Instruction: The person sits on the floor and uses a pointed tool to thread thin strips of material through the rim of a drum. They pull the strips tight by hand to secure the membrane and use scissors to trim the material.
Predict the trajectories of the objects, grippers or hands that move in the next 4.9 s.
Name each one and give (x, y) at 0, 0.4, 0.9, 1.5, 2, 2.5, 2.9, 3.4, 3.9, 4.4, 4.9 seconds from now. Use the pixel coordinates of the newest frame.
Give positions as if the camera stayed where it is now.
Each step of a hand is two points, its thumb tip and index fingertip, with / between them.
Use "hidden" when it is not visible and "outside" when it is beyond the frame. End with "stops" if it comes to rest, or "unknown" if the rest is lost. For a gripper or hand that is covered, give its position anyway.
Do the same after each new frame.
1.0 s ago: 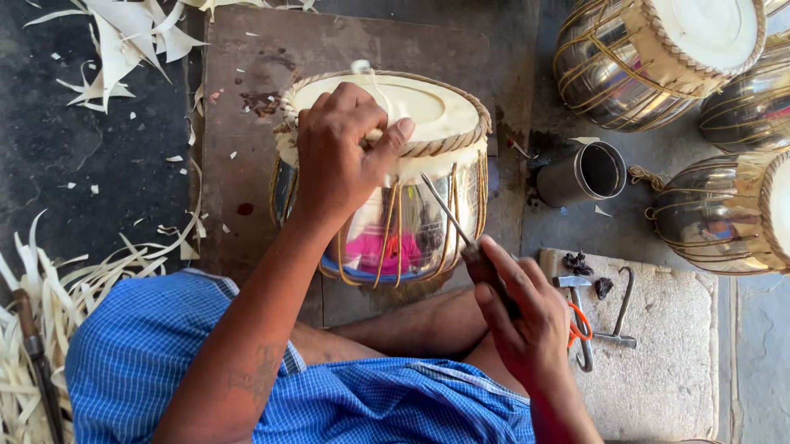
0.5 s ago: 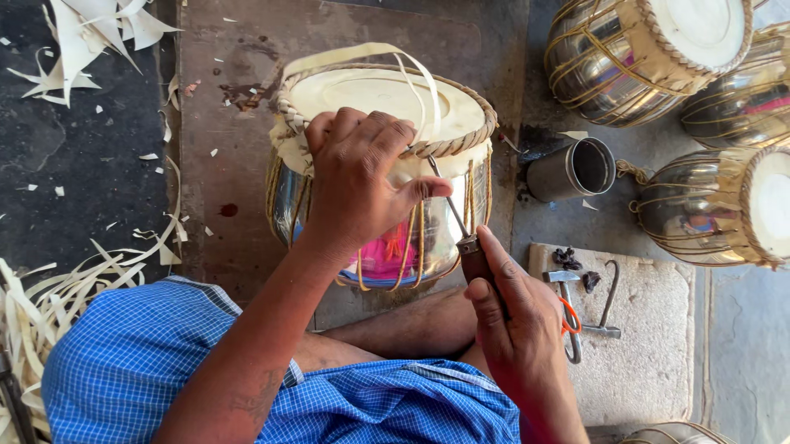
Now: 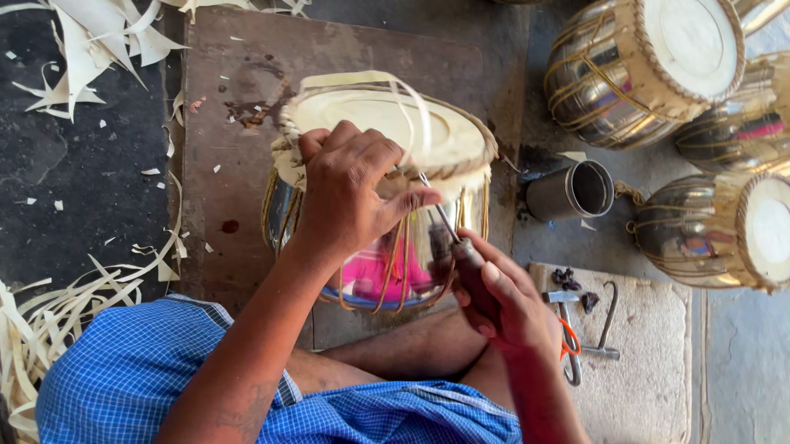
metal drum with cream skin and braided rim: (383, 195) (391, 199) (400, 241) (403, 249) (403, 249) (403, 249) (403, 249) (403, 249) (403, 249) (405, 250) (400, 214)
wooden-handled awl: (465, 254) (449, 252) (460, 392) (460, 392) (460, 392) (460, 392) (460, 392) (460, 392) (460, 392) (460, 392) (463, 310)
thin cream lacing strip: (390, 78) (399, 104) (436, 201) (443, 226) (441, 231) (436, 228) (430, 231) (427, 232) (426, 238) (423, 230) (427, 164)
left hand: (441, 201)/(397, 166) (450, 209)/(412, 178) (450, 339)/(464, 330) (471, 379)/(452, 374) (465, 354)/(458, 344) (456, 344)/(439, 338) (458, 353)/(448, 348) (450, 351)/(441, 346) (454, 350)/(442, 346) (468, 362)/(461, 336) (463, 256)/(452, 207)
right hand: (488, 266)/(468, 229) (447, 278)/(460, 233) (521, 349)/(489, 337) (474, 361)/(483, 355) (485, 343)/(490, 334) (479, 333)/(483, 322) (471, 331)/(468, 307) (468, 334)/(467, 311) (463, 336)/(460, 314) (486, 322)/(489, 318) (443, 342)/(447, 271)

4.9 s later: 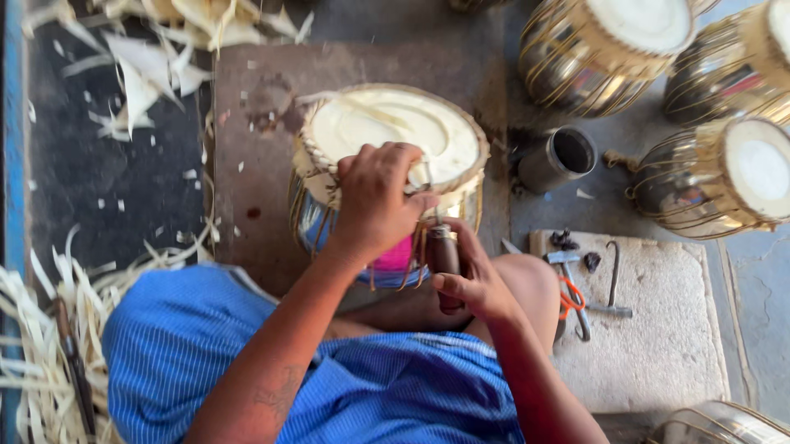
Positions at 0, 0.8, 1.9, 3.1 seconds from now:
metal drum with cream skin and braided rim: (390, 183) (394, 195) (394, 204) (386, 186)
wooden-handled awl: (441, 239) (431, 401) (421, 397) (456, 259)
thin cream lacing strip: (395, 121) (424, 132) (417, 173) (403, 125)
left hand: (438, 198)/(420, 153) (433, 231)/(427, 208) (433, 275)/(430, 249) (435, 210)/(404, 182)
right hand: (432, 279)/(432, 222) (443, 289)/(451, 273) (441, 432)/(431, 389) (473, 286)/(450, 259)

